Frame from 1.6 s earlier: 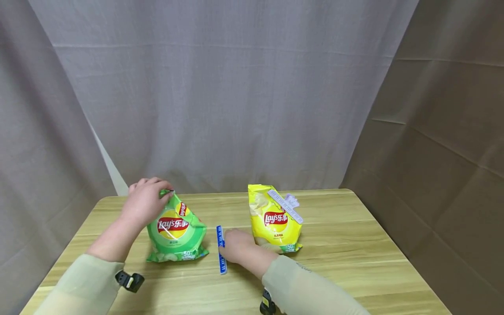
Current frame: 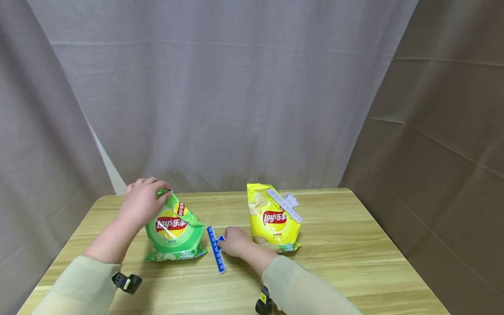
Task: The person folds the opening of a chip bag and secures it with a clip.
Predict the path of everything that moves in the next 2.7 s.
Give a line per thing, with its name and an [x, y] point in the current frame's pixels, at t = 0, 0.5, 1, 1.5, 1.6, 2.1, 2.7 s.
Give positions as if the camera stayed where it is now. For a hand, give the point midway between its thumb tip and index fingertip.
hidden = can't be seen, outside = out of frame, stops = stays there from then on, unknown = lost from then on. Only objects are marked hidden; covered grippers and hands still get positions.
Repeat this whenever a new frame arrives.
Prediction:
blue and white bag clip: [216, 249] [219, 247] [218, 247] [217, 246] [217, 243] [214, 234] hidden
right hand: [231, 242] [231, 233] [230, 238] [230, 237] [230, 235] [228, 226] unknown

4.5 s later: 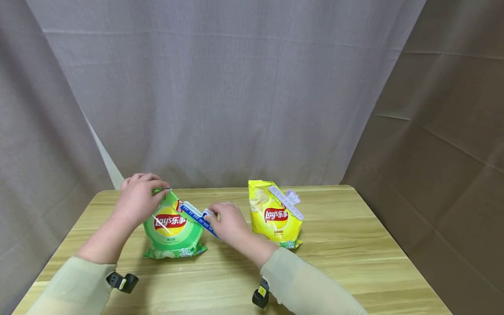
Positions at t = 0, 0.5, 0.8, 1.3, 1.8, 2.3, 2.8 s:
blue and white bag clip: [200, 220] [195, 221] [192, 220] [187, 216] [183, 212] [182, 211] hidden
right hand: [215, 213] [211, 213] [209, 211] [205, 208] [200, 204] [198, 202] unknown

